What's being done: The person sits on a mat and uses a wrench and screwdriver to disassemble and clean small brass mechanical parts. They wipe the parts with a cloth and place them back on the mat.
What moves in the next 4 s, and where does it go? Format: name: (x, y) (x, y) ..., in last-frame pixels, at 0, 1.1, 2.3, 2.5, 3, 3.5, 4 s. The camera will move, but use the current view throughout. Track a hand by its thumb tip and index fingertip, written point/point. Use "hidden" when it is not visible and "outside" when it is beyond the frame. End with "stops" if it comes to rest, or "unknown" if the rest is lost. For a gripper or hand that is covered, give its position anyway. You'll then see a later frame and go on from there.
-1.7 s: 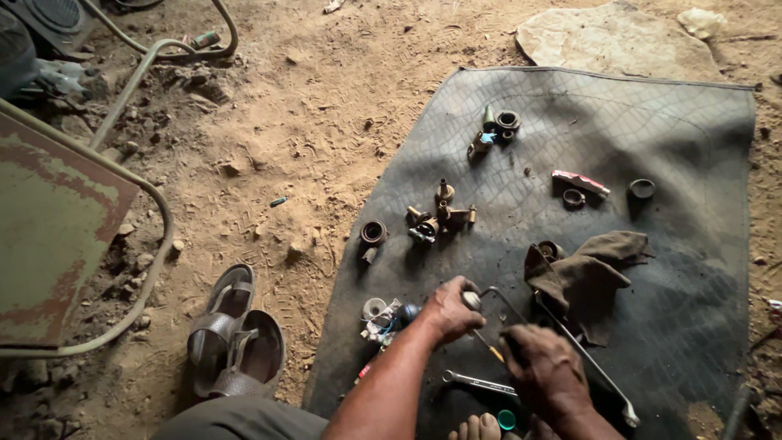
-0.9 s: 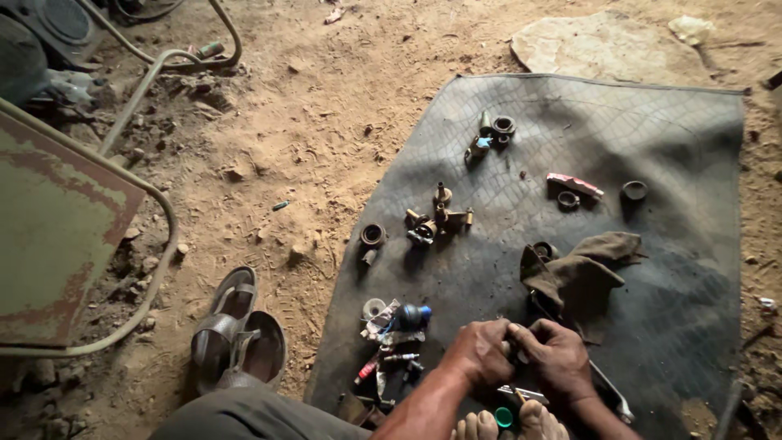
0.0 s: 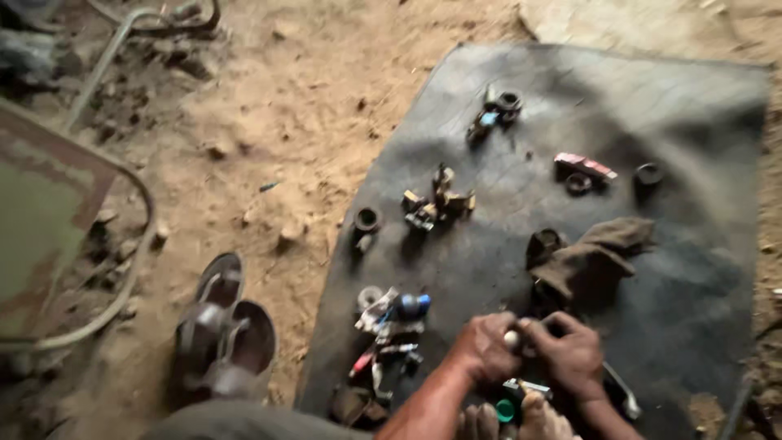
cylindrical metal part: (511, 339) (475, 216) (503, 226) (509, 222) (493, 221) (511, 219) (595, 240)
left hand: (526, 351)/(518, 333) (476, 222)/(471, 211) (508, 239)/(506, 215) (511, 221)/(514, 204) (501, 231)/(497, 210) (513, 220)/(514, 204) (596, 257)/(611, 220)
right hand: (526, 323)/(530, 334) (497, 212)/(497, 242) (536, 211)/(539, 253) (546, 219)/(544, 259) (524, 212)/(533, 254) (541, 211)/(540, 256) (595, 245)/(596, 208)

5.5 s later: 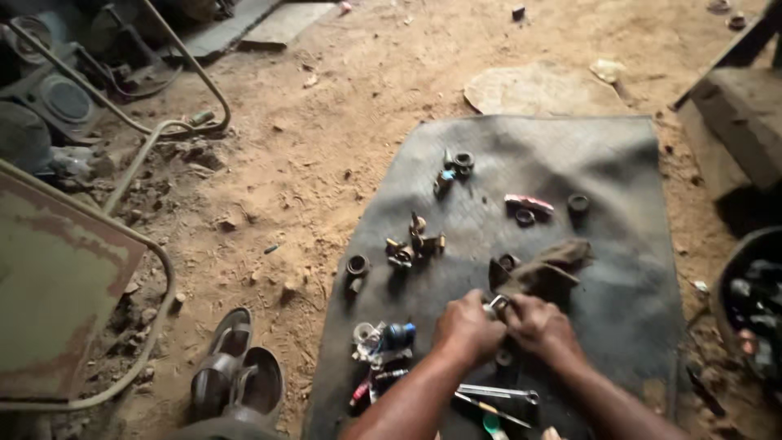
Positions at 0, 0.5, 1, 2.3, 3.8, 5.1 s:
cylindrical metal part: (490, 312) (475, 319) (474, 312) (449, 315) (464, 328) (458, 322)
L-shaped hex key: (500, 301) (487, 303) (486, 297) (482, 294) (479, 318) (469, 314)
left hand: (507, 323)/(486, 306) (485, 332)/(470, 317) (494, 325)/(475, 311) (466, 329)/(449, 304) (464, 341)/(462, 313) (462, 328)/(458, 303)
right hand: (498, 309)/(505, 301) (489, 311)/(496, 302) (489, 307)/(497, 301) (489, 294)/(487, 294) (484, 311)/(492, 327) (474, 308)/(477, 323)

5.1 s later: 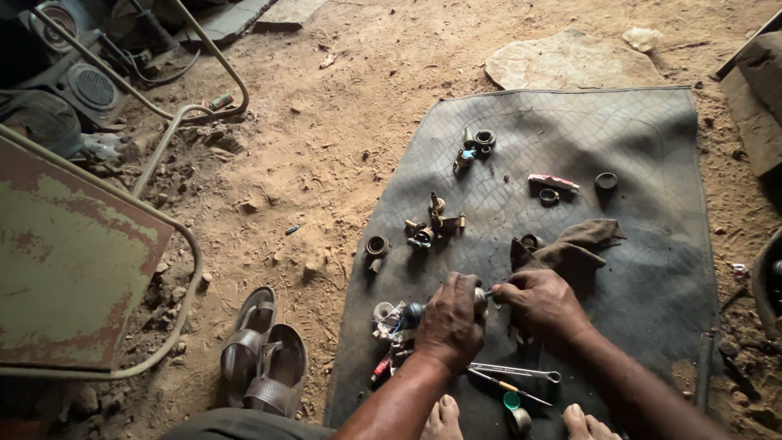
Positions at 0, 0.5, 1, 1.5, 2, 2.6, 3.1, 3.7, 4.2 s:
cylindrical metal part: (479, 301) (476, 293) (478, 295) (488, 303) (500, 300) (484, 296) (478, 309) (453, 304) hidden
L-shaped hex key: (490, 293) (492, 279) (489, 288) (504, 289) (519, 289) (479, 245) (483, 268) (459, 255) hidden
long ring wrench: hidden hidden hidden hidden hidden (568, 322) (575, 334) (559, 235) (490, 284)
left hand: (482, 307)/(479, 282) (492, 305)/(477, 276) (488, 306)/(477, 276) (489, 312)/(482, 292) (512, 313)/(496, 285) (477, 266)/(500, 281) (492, 288)/(493, 299) (467, 269)/(471, 280) (459, 272)/(457, 276)
right hand: (495, 287)/(498, 302) (502, 272)/(503, 284) (496, 281)/(501, 289) (498, 288)/(508, 294) (511, 268)/(515, 289) (564, 319)/(569, 313) (586, 346)/(589, 332) (538, 254)/(537, 246) (506, 283)/(501, 259)

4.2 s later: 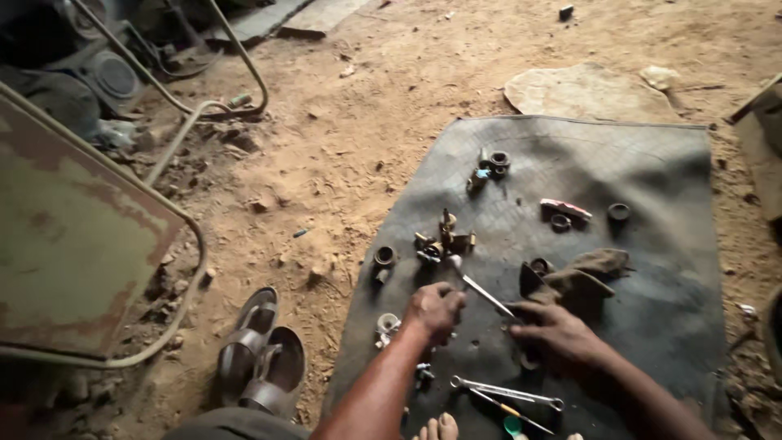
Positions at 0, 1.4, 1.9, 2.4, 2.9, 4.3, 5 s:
cylindrical metal part: hidden (448, 290) (472, 302) (460, 321) (461, 316) hidden hidden
L-shaped hex key: hidden (458, 267) (482, 263) (471, 275) (473, 269) (481, 289) (480, 286)
long ring wrench: (499, 304) (503, 289) (579, 328) (579, 328) (579, 328) (593, 307) (472, 241)
thin screwdriver with yellow band: (510, 411) (510, 411) (505, 407) (496, 366) (485, 333) (486, 343) (486, 343)
left hand: (467, 290)/(463, 294) (469, 283)/(463, 284) (474, 278)/(478, 294) (479, 298)/(472, 311) (478, 290)/(474, 304) (484, 319)/(471, 305) (483, 319)/(472, 302)
right hand: (513, 305)/(509, 280) (515, 311)/(515, 289) (519, 407)/(513, 387) (513, 403)/(508, 378) (499, 358)/(506, 349) (617, 349)/(620, 339) (479, 233)/(481, 229)

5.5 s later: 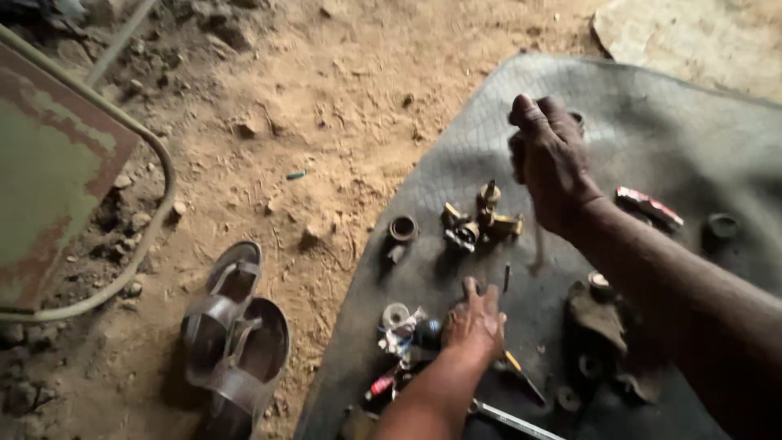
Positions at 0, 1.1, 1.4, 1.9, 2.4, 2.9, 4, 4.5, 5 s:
L-shaped hex key: (506, 279) (499, 288) (498, 290) hidden hidden hidden hidden hidden (546, 295)
long ring wrench: (539, 220) (498, 221) (491, 218) (499, 221) (507, 225) (498, 231) (510, 232) (552, 284) (589, 330)
left hand: (503, 318)/(494, 296) (497, 320)/(488, 299) (496, 324)/(486, 298) (498, 307)/(488, 294) (505, 312)/(498, 303) (504, 314)/(498, 309) (515, 308)/(508, 306) (520, 305)/(512, 305) (534, 306)/(528, 302)
right hand: (519, 115)/(518, 128) (449, 117)/(452, 128) (444, 122)/(445, 135) (431, 133)/(440, 169) (461, 113)/(470, 142) (446, 136)/(454, 159) (440, 120)/(454, 148) (440, 138)/(456, 170) (558, 234)/(581, 259)

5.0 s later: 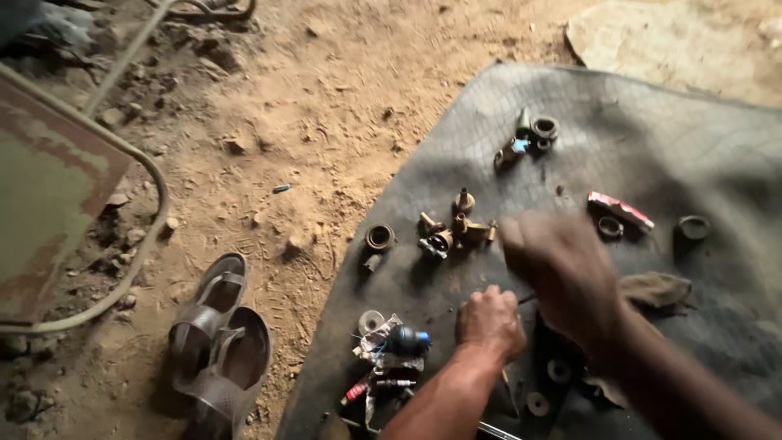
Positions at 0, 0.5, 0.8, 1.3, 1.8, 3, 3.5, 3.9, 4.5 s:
L-shaped hex key: (527, 301) (516, 305) (588, 334) (544, 336) (554, 316) (599, 329) (581, 306) (546, 270) (550, 284)
long ring wrench: (556, 328) (596, 368) (595, 367) (595, 365) (594, 364) (708, 391) (674, 325) (613, 262) (651, 312)
left hand: (515, 311)/(510, 308) (518, 314)/(505, 308) (558, 329)/(551, 315) (537, 349)/(531, 329) (528, 317)/(522, 302) (556, 326)/(556, 313) (543, 309)/(547, 300) (510, 279)/(518, 270) (509, 283)/(516, 280)
right hand: (506, 241)/(533, 265) (633, 416)/(647, 397) (554, 419)/(583, 389) (512, 371)/(529, 363) (585, 399)/(595, 380) outside/(764, 411) (737, 329)/(702, 321) (635, 234)/(615, 227) (665, 341)/(644, 314)

